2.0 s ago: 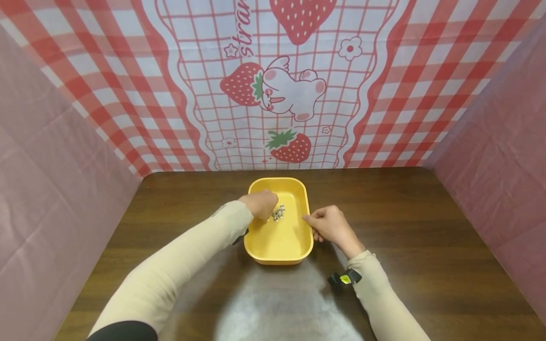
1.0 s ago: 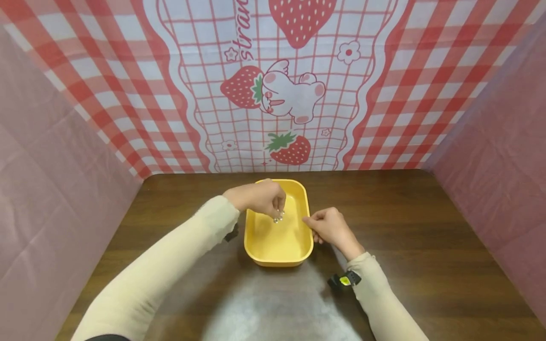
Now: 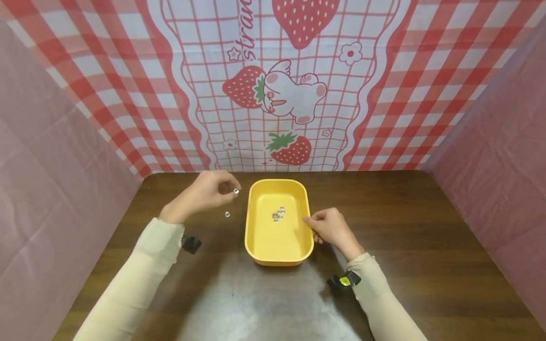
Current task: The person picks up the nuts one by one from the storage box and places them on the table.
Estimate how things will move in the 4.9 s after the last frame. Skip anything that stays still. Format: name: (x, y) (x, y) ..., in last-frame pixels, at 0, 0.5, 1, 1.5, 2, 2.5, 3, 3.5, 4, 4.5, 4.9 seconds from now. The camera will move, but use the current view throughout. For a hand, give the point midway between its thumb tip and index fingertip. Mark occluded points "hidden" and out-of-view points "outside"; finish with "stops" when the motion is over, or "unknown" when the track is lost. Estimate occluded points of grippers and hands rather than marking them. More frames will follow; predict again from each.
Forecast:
small silver hex nut: (236, 191) (217, 200) (219, 214) stops
left hand: (243, 193) (224, 200) (225, 213) (230, 216) (229, 214) (230, 213) (231, 204) (234, 203) (240, 197) (256, 197) (268, 190)

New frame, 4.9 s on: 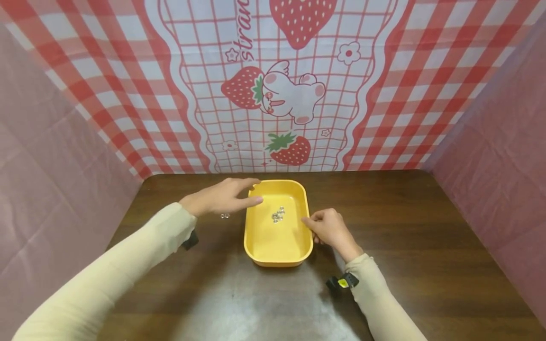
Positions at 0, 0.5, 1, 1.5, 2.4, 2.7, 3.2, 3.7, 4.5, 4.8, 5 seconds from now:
left hand: (267, 190) (284, 191) (288, 189) (286, 194) (278, 214) (275, 215) (279, 216) (279, 216) (281, 214) (279, 210) (276, 206)

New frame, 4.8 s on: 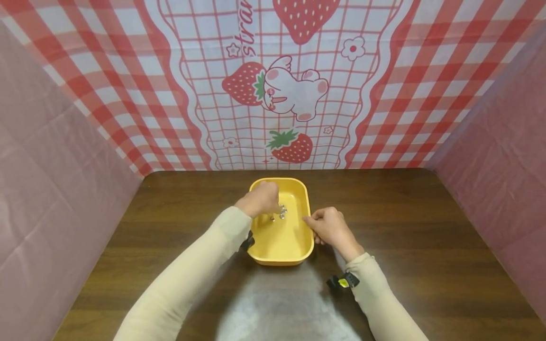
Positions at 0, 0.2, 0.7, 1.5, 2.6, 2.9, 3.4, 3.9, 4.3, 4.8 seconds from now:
small silver hex nut: hidden hidden (278, 202) (267, 196) (235, 192) (224, 192) (217, 204) (215, 213) stops
left hand: (281, 208) (277, 205) (281, 207) (271, 201) (243, 195) (230, 195) (224, 206) (223, 213) stops

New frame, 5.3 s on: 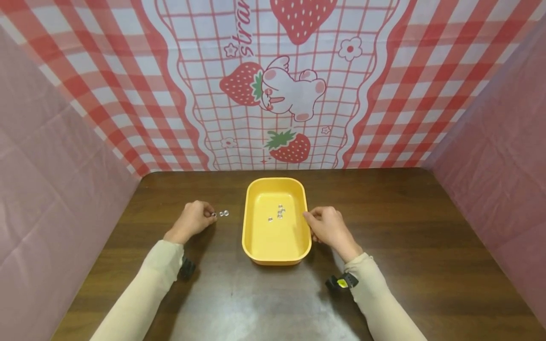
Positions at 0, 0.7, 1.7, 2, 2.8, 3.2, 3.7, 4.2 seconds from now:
left hand: (221, 215) (221, 215) (226, 206) (231, 201) (239, 203) unknown

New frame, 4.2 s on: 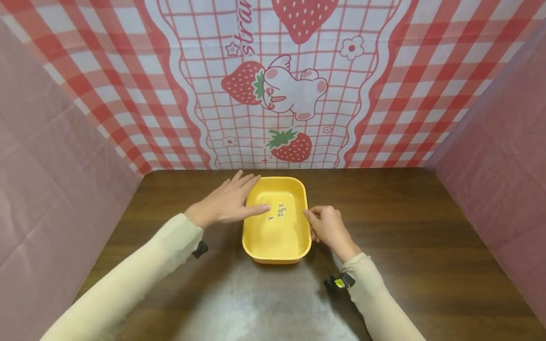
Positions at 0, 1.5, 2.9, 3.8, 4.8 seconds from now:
left hand: (270, 191) (287, 209) (283, 214) (288, 215) (291, 211)

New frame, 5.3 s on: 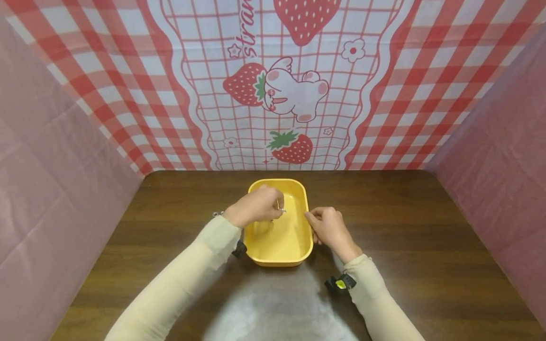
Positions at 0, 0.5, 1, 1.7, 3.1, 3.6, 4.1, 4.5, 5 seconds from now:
small silver hex nut: (279, 209) (268, 210) (247, 203) (216, 211) (211, 215) stops
left hand: (287, 210) (274, 210) (255, 204) (222, 213) (218, 215) (220, 215) (221, 215) (222, 214) (227, 208)

